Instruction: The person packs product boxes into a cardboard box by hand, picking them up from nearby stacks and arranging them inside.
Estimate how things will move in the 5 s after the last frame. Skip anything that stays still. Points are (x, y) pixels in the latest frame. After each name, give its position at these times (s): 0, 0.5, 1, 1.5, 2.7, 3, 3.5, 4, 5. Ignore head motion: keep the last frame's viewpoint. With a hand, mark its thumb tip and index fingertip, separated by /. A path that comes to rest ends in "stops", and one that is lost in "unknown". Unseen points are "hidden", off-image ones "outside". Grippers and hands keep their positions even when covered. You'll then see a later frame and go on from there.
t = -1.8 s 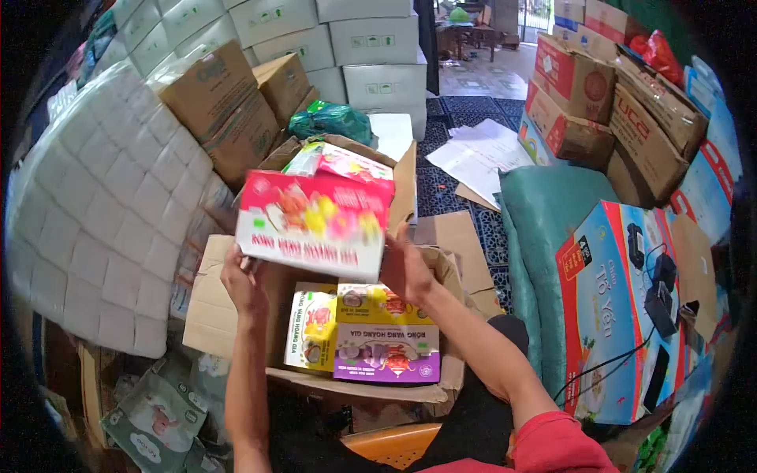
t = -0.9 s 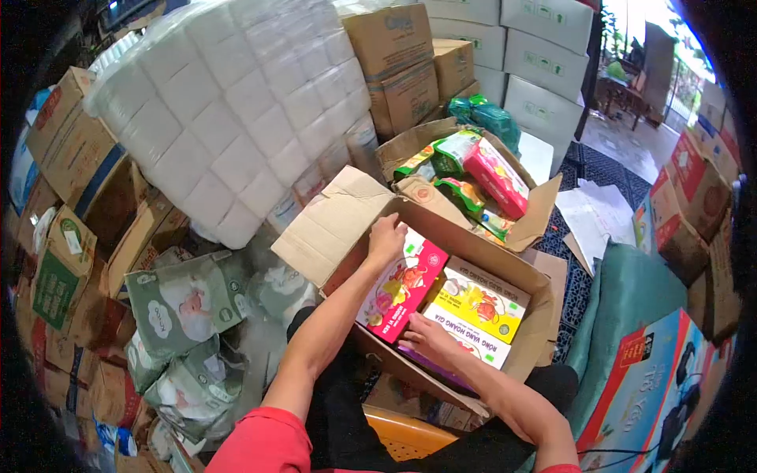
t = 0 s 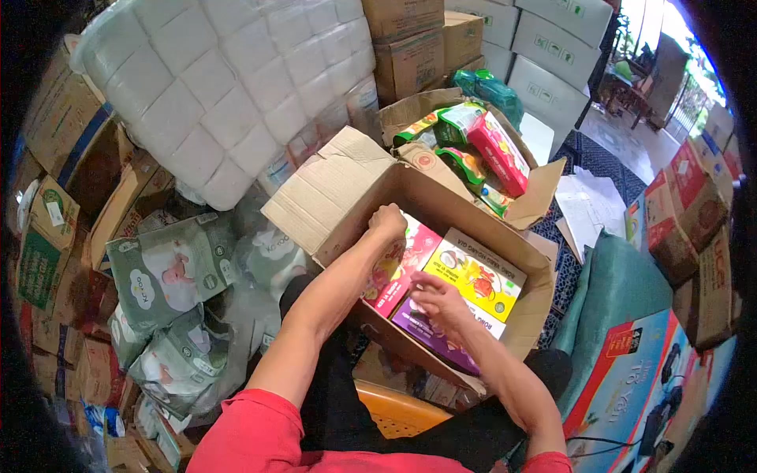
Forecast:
pink and white cake box: (498, 153) (498, 153) (498, 153) (502, 153) (425, 225) (446, 250) (482, 273) stops
left hand: (401, 220)/(394, 216) (420, 232)/(395, 226) (462, 169)/(448, 179) (500, 132)/(469, 136) (376, 182)/(375, 182) (416, 218)/(402, 219) (444, 258)/(435, 262) (443, 258)/(437, 260) (423, 449)/(435, 433)
right hand: (415, 296)/(415, 275) (409, 304)/(407, 279) (475, 248)/(473, 238) (524, 216)/(523, 210) (473, 262)/(472, 253) (484, 263)/(478, 268) (514, 277)/(535, 276) (512, 277)/(530, 280) (388, 415)/(388, 409)

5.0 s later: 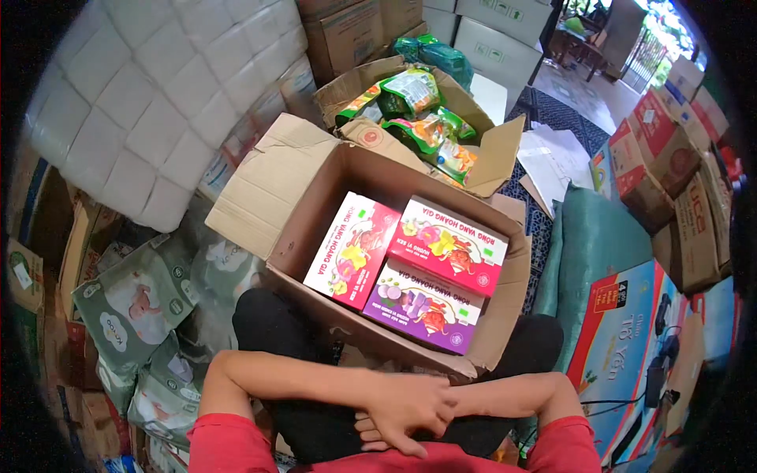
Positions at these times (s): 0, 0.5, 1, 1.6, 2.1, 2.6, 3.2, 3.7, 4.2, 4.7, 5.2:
left hand: (421, 450)/(430, 429) outside/(424, 461) (437, 469)/(427, 459) (431, 464)/(426, 460) (423, 468)/(418, 460) (425, 466)/(420, 456) (424, 465)/(420, 457) (426, 464)/(420, 457) (469, 420)/(477, 412) (401, 225)/(382, 219) (416, 233)/(388, 237)

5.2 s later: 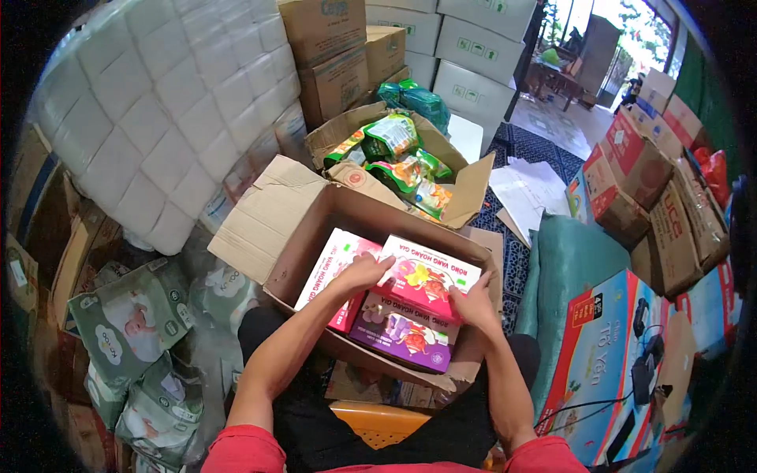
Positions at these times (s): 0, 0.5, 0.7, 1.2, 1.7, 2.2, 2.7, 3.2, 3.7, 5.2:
pink and white cake box: (426, 279) (388, 259) (368, 213) (415, 157) (428, 164) (428, 152) stops
yellow and white cake box: hidden (422, 279) (422, 279) (422, 279) (422, 279) (422, 279) (423, 279) (433, 227) (408, 187) (422, 183)
left hand: (395, 262)/(371, 267) (351, 239)/(331, 228) (321, 205)/(302, 189) (387, 134)/(377, 133) (411, 145)/(400, 138) (392, 205)/(392, 207) (402, 261)/(388, 250) (390, 238)/(399, 189) (372, 186)/(358, 144) (390, 178)/(380, 162)
right hand: (451, 289)/(492, 272) (426, 285)/(439, 274) (412, 274)/(436, 235) (472, 216)/(464, 211) (427, 229)/(419, 234) (445, 278)/(464, 272) (436, 289)/(471, 275) (484, 252)/(489, 251) (468, 235)/(471, 215) (418, 277)/(424, 268)

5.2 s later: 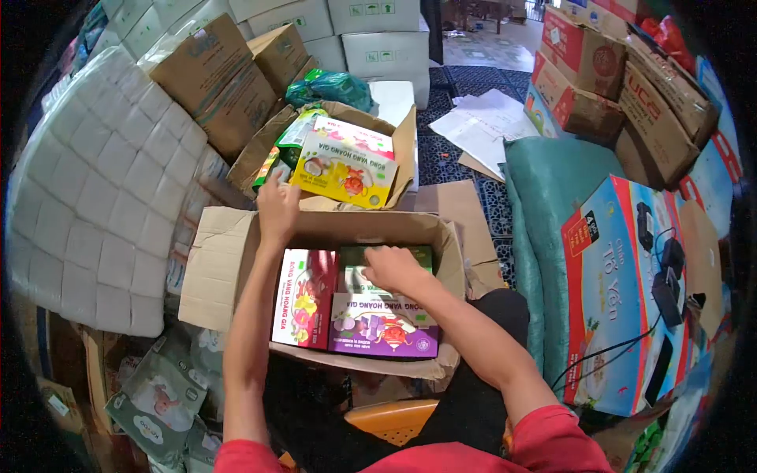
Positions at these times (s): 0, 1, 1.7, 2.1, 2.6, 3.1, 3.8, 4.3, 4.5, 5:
pink and white cake box: (304, 298) (304, 298) (304, 298) (304, 298) (304, 298) (304, 298) (304, 298) (303, 297) (307, 298) (325, 269)
purple and white cake box: (384, 326) (387, 326) (367, 302) (313, 242) (344, 108) (362, 130) stops
left hand: (296, 188)/(282, 176) (358, 316)/(343, 301) (312, 288)/(305, 268) (255, 262)/(235, 227) (301, 85)/(300, 93) (331, 109)/(319, 110) (303, 188)/(298, 176) (295, 297)/(284, 302) (297, 316)/(291, 317) (272, 267)/(263, 268)
right hand: (366, 273)/(372, 260) (405, 308)/(424, 306) (403, 276)/(424, 282) (394, 218)/(379, 214) (354, 246)/(360, 226) (353, 265)/(362, 243) (358, 278)/(359, 266) (323, 274)/(339, 244) (316, 273)/(331, 253) (376, 231)/(376, 228)

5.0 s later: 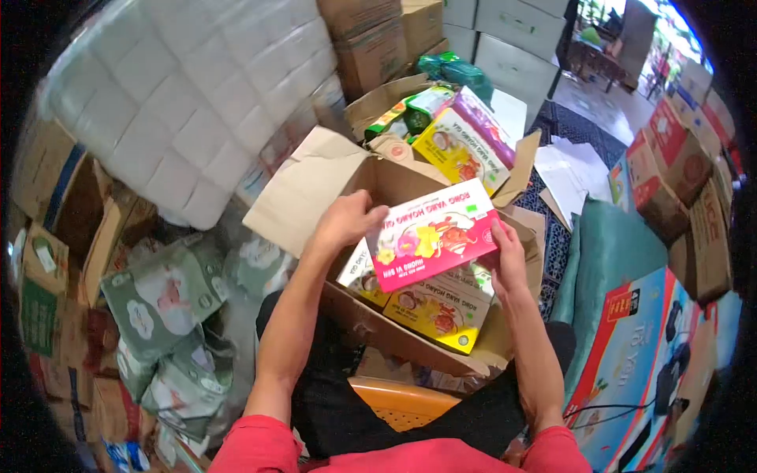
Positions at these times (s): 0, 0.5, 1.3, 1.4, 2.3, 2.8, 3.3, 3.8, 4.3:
pink and white cake box: (432, 235) (468, 150) (473, 153) (473, 155) (469, 160) stops
green and white cake box: (471, 274) (471, 274) (471, 274) (471, 274) (462, 261) (467, 230) (497, 182) (505, 106) (490, 122)
left hand: (385, 212)/(367, 209) (425, 141)/(421, 132) (429, 141)/(431, 127) (426, 146)/(427, 132) (447, 240)/(431, 229) (447, 236)/(436, 189) (481, 158)/(444, 120) (492, 59)/(484, 59) (473, 89)/(466, 87)
right hand: (496, 222)/(491, 220) (499, 194)/(501, 194) (485, 206)/(489, 199) (480, 210)/(484, 203) (471, 271)/(503, 257) (496, 247)/(507, 238) (520, 224)/(524, 205) (531, 212)/(546, 207) (514, 200)/(531, 193)

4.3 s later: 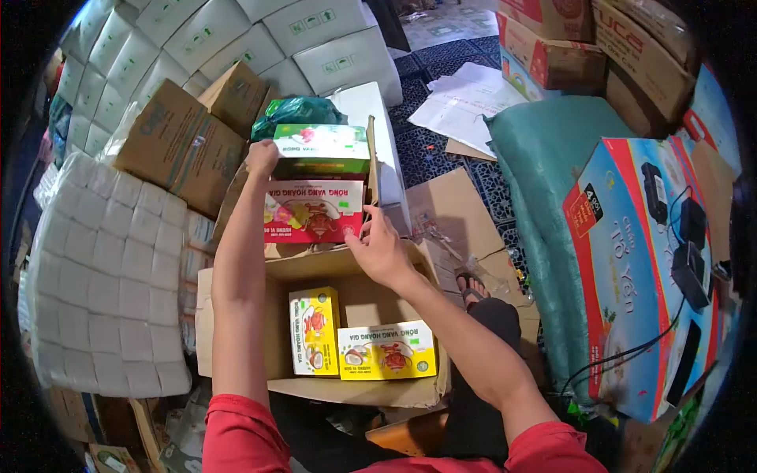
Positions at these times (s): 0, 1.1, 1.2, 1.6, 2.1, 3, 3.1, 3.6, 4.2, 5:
yellow and white cake box: (387, 351) (383, 352) (388, 349) (396, 340) (391, 341) (273, 208) (286, 205) (309, 205) stops
left hand: (274, 143)/(273, 143) (318, 343)/(323, 341) (339, 356)/(340, 349) (337, 360)/(341, 351) (353, 356)/(348, 345) (215, 232)/(200, 225) (233, 220)/(222, 217) (264, 221)/(239, 204) (270, 339)/(272, 335) (303, 341)/(300, 344)
right hand: (349, 234)/(369, 207) (372, 356)/(382, 329) (384, 355)/(398, 327) (412, 337)/(421, 321) (404, 335)/(417, 326) (329, 224)/(334, 188) (338, 214)/(340, 184) (328, 239)/(336, 210) (327, 359)/(316, 339) (312, 311)/(321, 296)

